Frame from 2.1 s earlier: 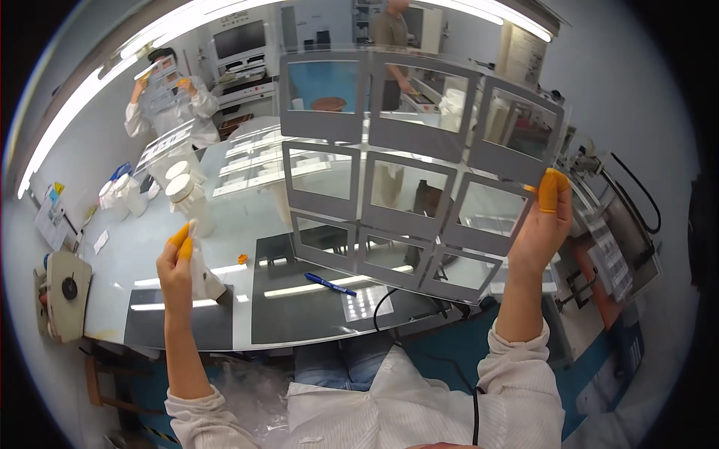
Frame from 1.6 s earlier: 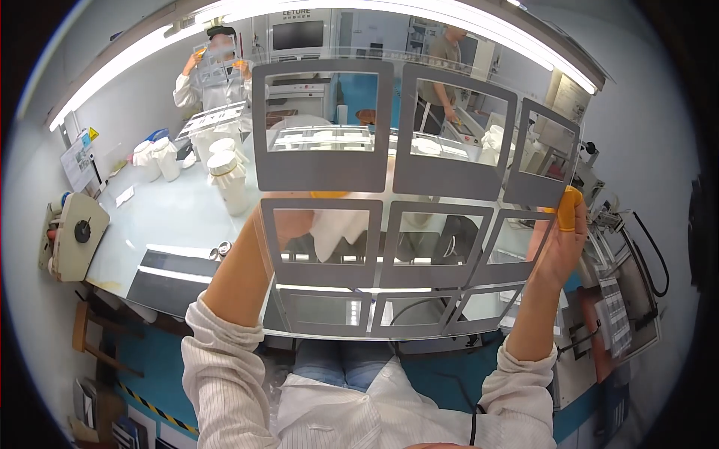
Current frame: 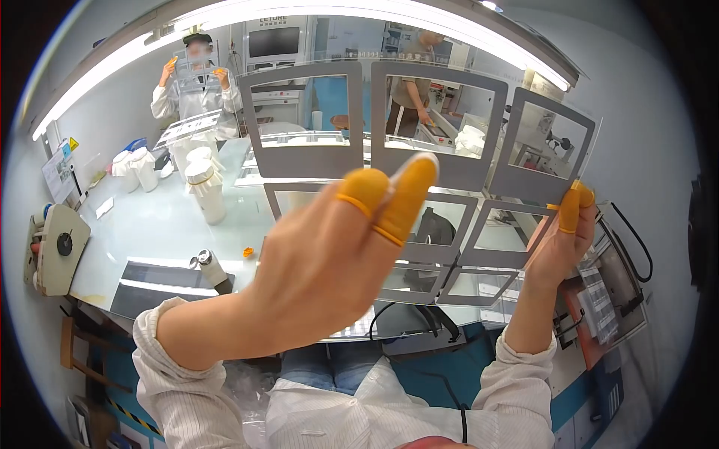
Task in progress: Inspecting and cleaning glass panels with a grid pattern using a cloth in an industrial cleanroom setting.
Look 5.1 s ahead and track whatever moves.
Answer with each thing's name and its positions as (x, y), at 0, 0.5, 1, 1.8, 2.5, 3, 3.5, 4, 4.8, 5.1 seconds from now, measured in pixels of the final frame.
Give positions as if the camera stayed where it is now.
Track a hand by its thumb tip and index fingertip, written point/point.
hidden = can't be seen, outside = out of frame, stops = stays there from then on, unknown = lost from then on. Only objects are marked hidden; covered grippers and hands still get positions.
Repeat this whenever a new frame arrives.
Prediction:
glass panel with gray grid frames: (425, 228) (432, 233) (422, 237) (397, 265) (389, 273) (382, 262) (374, 268) (365, 265) (338, 281) (341, 290)
white cleaning cloth: (411, 164) (431, 156) (430, 156) (276, 167) (361, 120) (380, 172) (346, 106) (324, 195) (339, 254) (380, 169)
left hand: (366, 228)/(411, 172) (387, 211)/(439, 158) (397, 202)/(458, 157) (266, 165)/(277, 142) (297, 111)/(365, 105) (312, 118)/(356, 116) (289, 106)/(356, 94) (296, 187)/(320, 190) (309, 200)/(334, 192) (330, 142)/(360, 140)
right hand: (574, 202)/(571, 184) (573, 210)/(569, 191) (568, 216)/(568, 194) (552, 199)/(548, 180) (547, 204)/(544, 186) (543, 199)/(538, 179) (530, 208)/(526, 185) (522, 204)/(521, 191) (510, 199)/(505, 175) (503, 204)/(499, 182)

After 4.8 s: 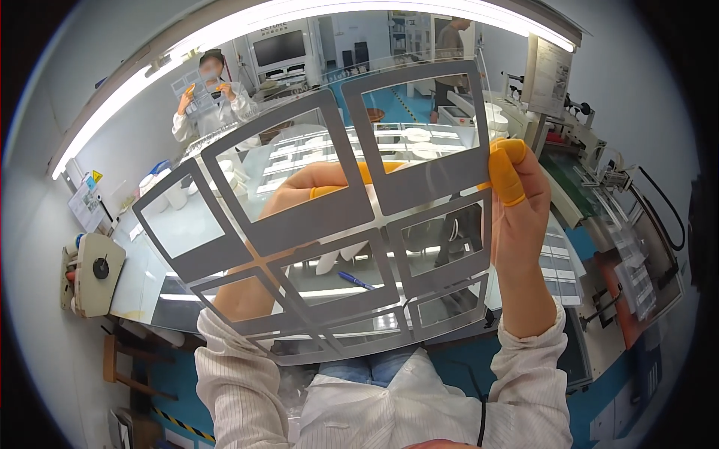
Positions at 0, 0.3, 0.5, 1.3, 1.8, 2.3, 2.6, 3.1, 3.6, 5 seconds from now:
glass panel with gray grid frames: (334, 275) (336, 284) (333, 289) (329, 200) (311, 132) (311, 112) (286, 116) (249, 145) (275, 123) (294, 142)
white cleaning cloth: (343, 249) (370, 161) (296, 147) (287, 220) (321, 249) (333, 268) (374, 225) (424, 227) (394, 298) hidden
left hand: (307, 200)/(331, 189) (314, 143)/(347, 136) (279, 161)/(327, 140) (264, 224)/(289, 209) (299, 239)/(331, 228) (323, 250)/(352, 239) (349, 217)/(372, 204) (397, 210)/(411, 168) (403, 287)/(421, 277) (413, 325)/(437, 300)
right hand: (504, 170)/(496, 145) (496, 177)/(490, 153) (497, 182)/(491, 158) (511, 124)/(503, 105) (541, 78)/(534, 52) (553, 64)/(544, 36) (539, 56)/(528, 35) (495, 67)/(484, 38) (516, 82)/(512, 41) (500, 92)/(495, 61)

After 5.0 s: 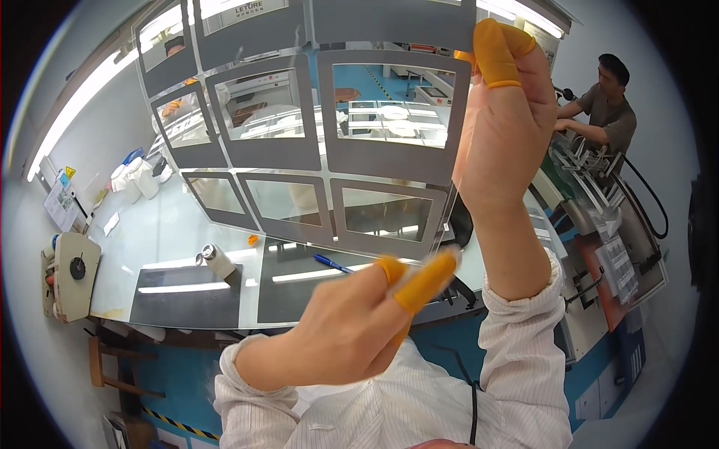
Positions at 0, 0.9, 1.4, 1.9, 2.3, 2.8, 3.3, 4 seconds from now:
glass panel with gray grid frames: (265, 114) (214, 146) (224, 160) (333, 121) (438, 125) (425, 170) (444, 205) (420, 212)
white cleaning cloth: hidden (391, 224) (371, 212) (321, 230) (283, 246) (250, 247) (257, 258) (259, 260)
left hand: (402, 314)/(428, 287) (396, 206)/(391, 170) (384, 203)/(383, 168) (307, 220)/(318, 208) (267, 228)/(279, 208) (234, 239)/(245, 203) (242, 250)/(256, 220) (242, 247)/(256, 225)
right hand: (500, 64)/(496, 32) (463, 58)/(449, 30) (471, 59)/(460, 33) (532, 64)/(518, 43) (556, 100)/(549, 78) (557, 127)/(550, 111) (563, 157)/(558, 135) (564, 158)/(559, 136)

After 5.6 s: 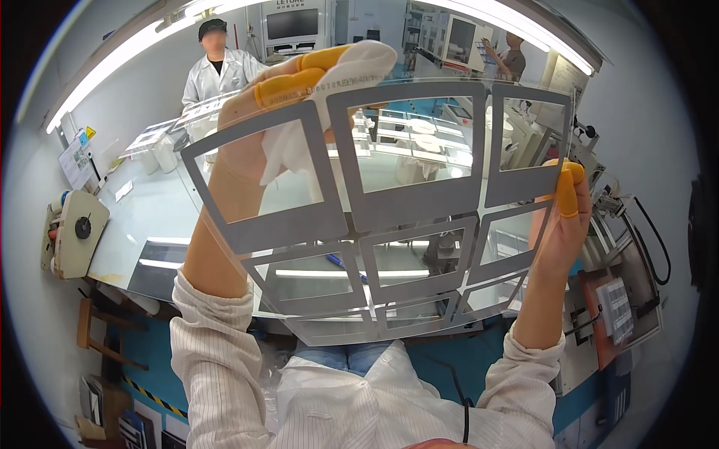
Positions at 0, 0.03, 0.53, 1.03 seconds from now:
white cleaning cloth: (320, 103) (317, 101) (292, 160) (301, 130)
left hand: (274, 81)/(329, 69) (268, 76)/(320, 63) (277, 117)/(316, 108) (248, 94)/(301, 80)

